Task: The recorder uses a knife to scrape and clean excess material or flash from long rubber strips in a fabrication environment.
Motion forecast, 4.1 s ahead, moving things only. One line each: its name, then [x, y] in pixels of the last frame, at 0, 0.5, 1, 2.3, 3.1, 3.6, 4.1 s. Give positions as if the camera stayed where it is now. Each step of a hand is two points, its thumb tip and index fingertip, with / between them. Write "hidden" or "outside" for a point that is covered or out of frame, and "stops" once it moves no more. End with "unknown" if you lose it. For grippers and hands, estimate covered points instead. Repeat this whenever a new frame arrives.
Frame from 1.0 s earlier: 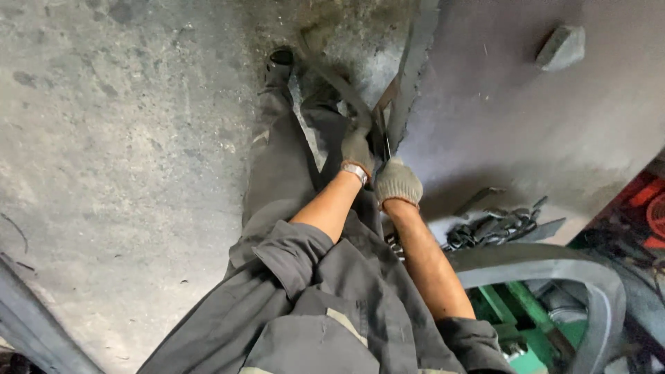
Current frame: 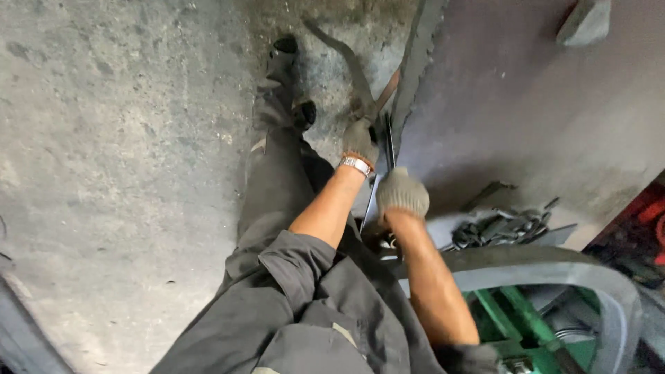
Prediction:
long dark rubber strip: [363, 91] [369, 106] [354, 105] [375, 115] outside outside hidden
long-bladed knife: [391, 151] [389, 144] [378, 145] [385, 187] outside hidden hidden
left hand: [372, 125]/[374, 119] [382, 133]/[377, 120] [364, 123]/[364, 111] [370, 108]/[374, 115] outside unknown
right hand: [390, 178]/[395, 182] [388, 172]/[397, 174] [380, 169]/[387, 174] [392, 201]/[394, 202] [437, 277]/[469, 247] [396, 195]/[404, 196] [443, 211]/[425, 201]

